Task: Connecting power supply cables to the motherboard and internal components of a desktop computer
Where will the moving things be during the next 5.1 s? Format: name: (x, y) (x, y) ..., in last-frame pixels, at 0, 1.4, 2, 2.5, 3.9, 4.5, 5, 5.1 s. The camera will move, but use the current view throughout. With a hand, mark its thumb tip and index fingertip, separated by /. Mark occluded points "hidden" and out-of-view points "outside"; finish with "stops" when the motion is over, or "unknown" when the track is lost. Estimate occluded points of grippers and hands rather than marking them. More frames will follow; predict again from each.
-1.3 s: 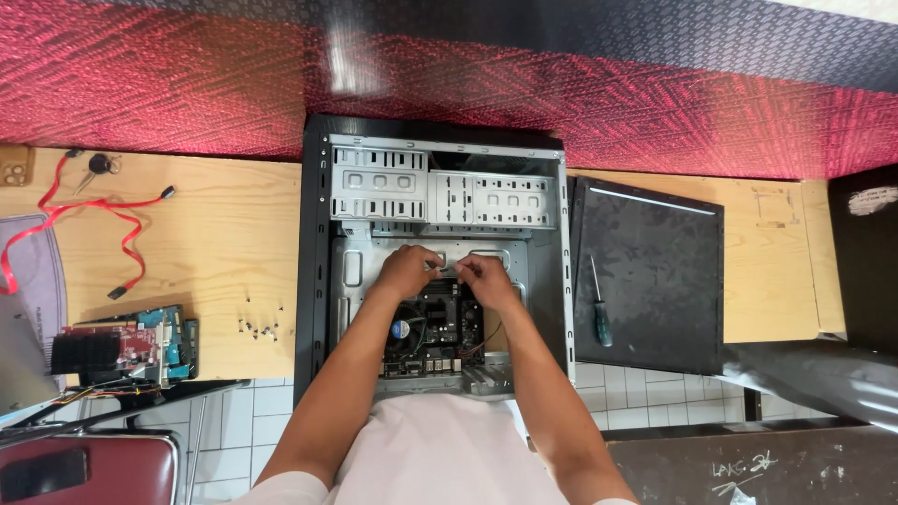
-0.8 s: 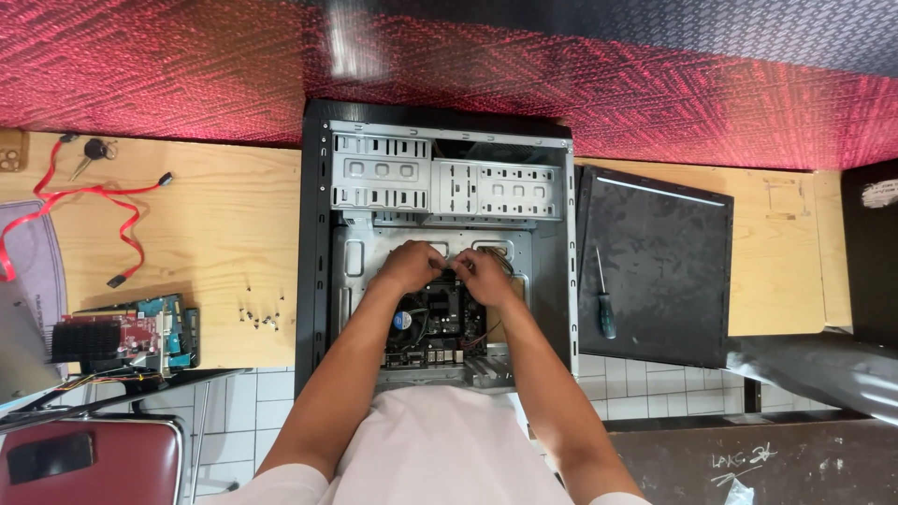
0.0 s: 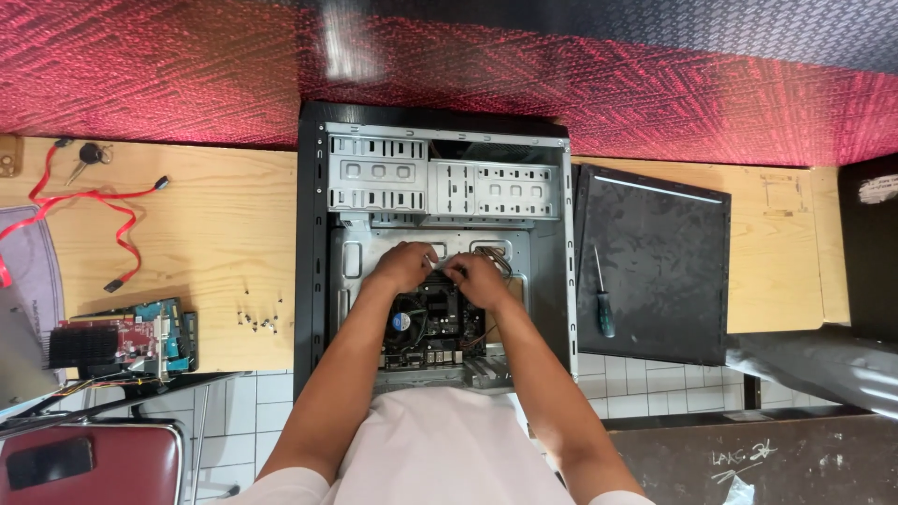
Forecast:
right hand: (446, 268)/(442, 266) (444, 272)/(442, 271) (442, 271)/(441, 270) (441, 272)/(442, 269) (462, 255)/(461, 252) stops

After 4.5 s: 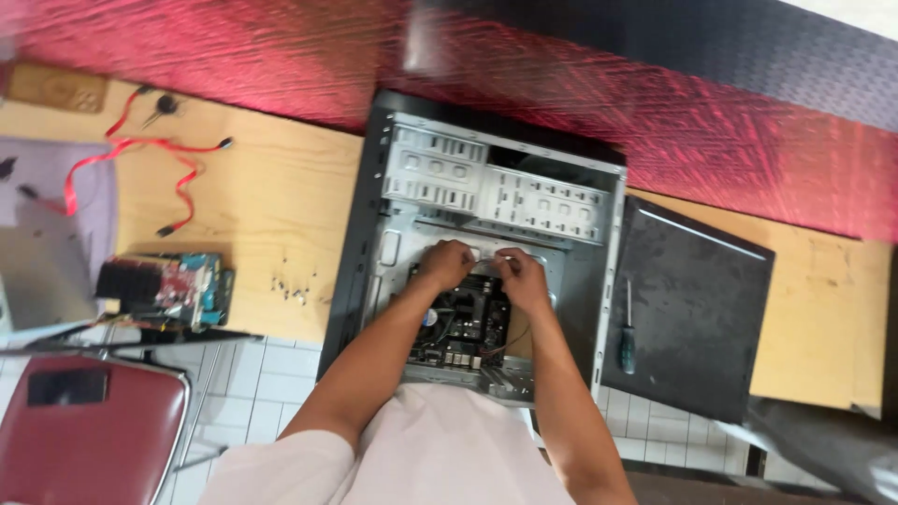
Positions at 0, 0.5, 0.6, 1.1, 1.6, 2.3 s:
bundle of thin multicolored wires: (490, 260) (488, 263) (489, 262) (511, 267) (495, 270) (496, 253)
right hand: (498, 260)/(495, 254) (492, 260)/(491, 258) (498, 257)/(496, 255) (547, 262)/(545, 254) (511, 270)/(505, 253) (509, 258)/(510, 255)

